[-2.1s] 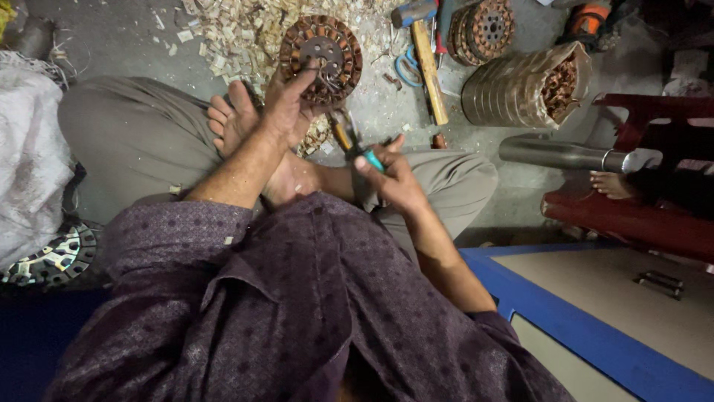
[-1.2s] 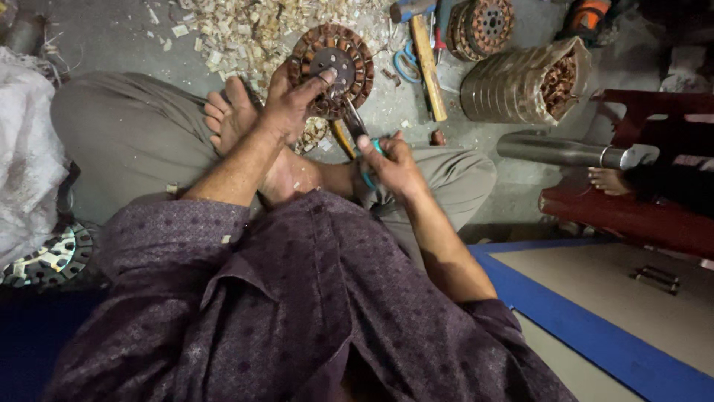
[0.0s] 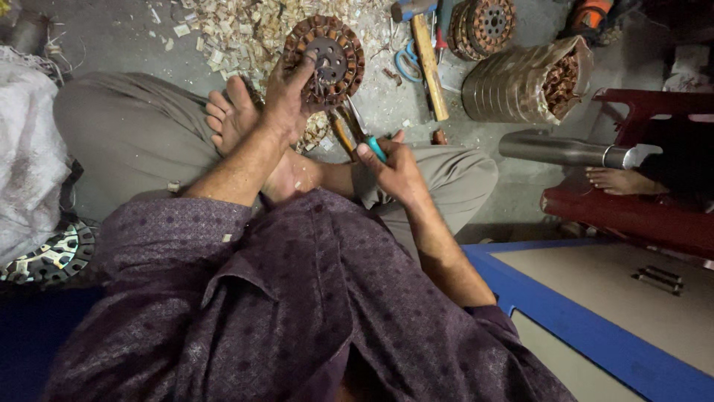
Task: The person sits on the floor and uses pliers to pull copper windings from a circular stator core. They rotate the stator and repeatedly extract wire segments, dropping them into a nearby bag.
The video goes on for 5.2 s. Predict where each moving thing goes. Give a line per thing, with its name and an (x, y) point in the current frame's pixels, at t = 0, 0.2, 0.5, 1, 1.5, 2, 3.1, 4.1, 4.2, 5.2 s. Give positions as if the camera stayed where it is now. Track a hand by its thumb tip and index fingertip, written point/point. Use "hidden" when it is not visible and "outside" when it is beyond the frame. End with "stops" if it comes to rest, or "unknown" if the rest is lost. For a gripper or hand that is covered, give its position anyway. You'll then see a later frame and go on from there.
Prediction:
round copper-wound stator core: (324, 61) (328, 64) (334, 69) (338, 69) (326, 54) (326, 62) (344, 57) (329, 61) (331, 64) (340, 75)
teal-handled pliers: (365, 136) (362, 134) (361, 135) (354, 146) (349, 138) (368, 132) (345, 132) (359, 134) (359, 136) (351, 149)
left hand: (311, 61)/(313, 45) (318, 67)/(313, 53) (324, 71)/(325, 58) (313, 62)/(331, 50) (326, 79)/(316, 47) (329, 80)/(316, 51) (328, 79)/(332, 56) (330, 78)/(317, 51) (328, 77)/(315, 52) (340, 92)/(328, 50)
right hand: (360, 150)/(363, 159) (358, 144)/(361, 164) (358, 142)/(361, 167) (371, 139)/(363, 176) (347, 151)/(341, 161) (363, 146)/(370, 155) (358, 131)/(350, 161) (354, 141)/(365, 157) (356, 137)/(360, 157) (372, 145)/(359, 180)

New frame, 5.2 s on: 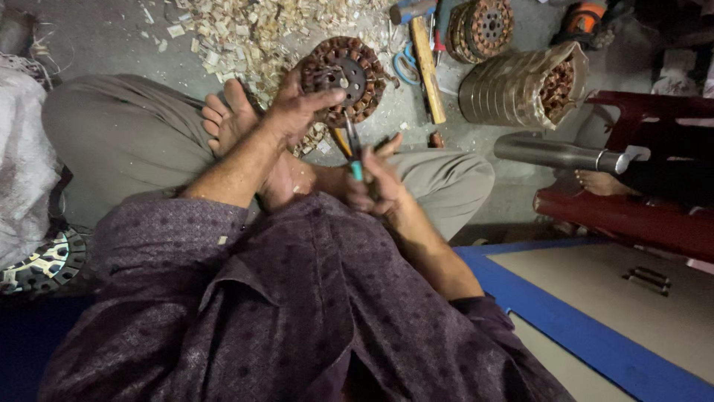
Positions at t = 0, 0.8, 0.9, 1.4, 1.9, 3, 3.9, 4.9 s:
round copper-wound stator core: (344, 80) (327, 57) (327, 58) (334, 66) (341, 72) (331, 64) (336, 69) (337, 69)
teal-handled pliers: (354, 153) (369, 144) (370, 138) (372, 135) (366, 137) (367, 147) (354, 135) (359, 154)
left hand: (344, 97)/(332, 56) (330, 77)/(319, 53) (330, 79)/(319, 54) (337, 86)/(322, 57) (341, 91)/(329, 60) (334, 79)/(317, 52) (338, 85)/(325, 60) (334, 82)/(322, 52)
right hand: (375, 150)/(361, 184) (364, 158)/(360, 162) (367, 154)/(368, 159) (366, 149)/(375, 160) (364, 144)/(365, 163) (363, 158)/(361, 168) (361, 140)/(356, 164) (380, 153)/(369, 170)

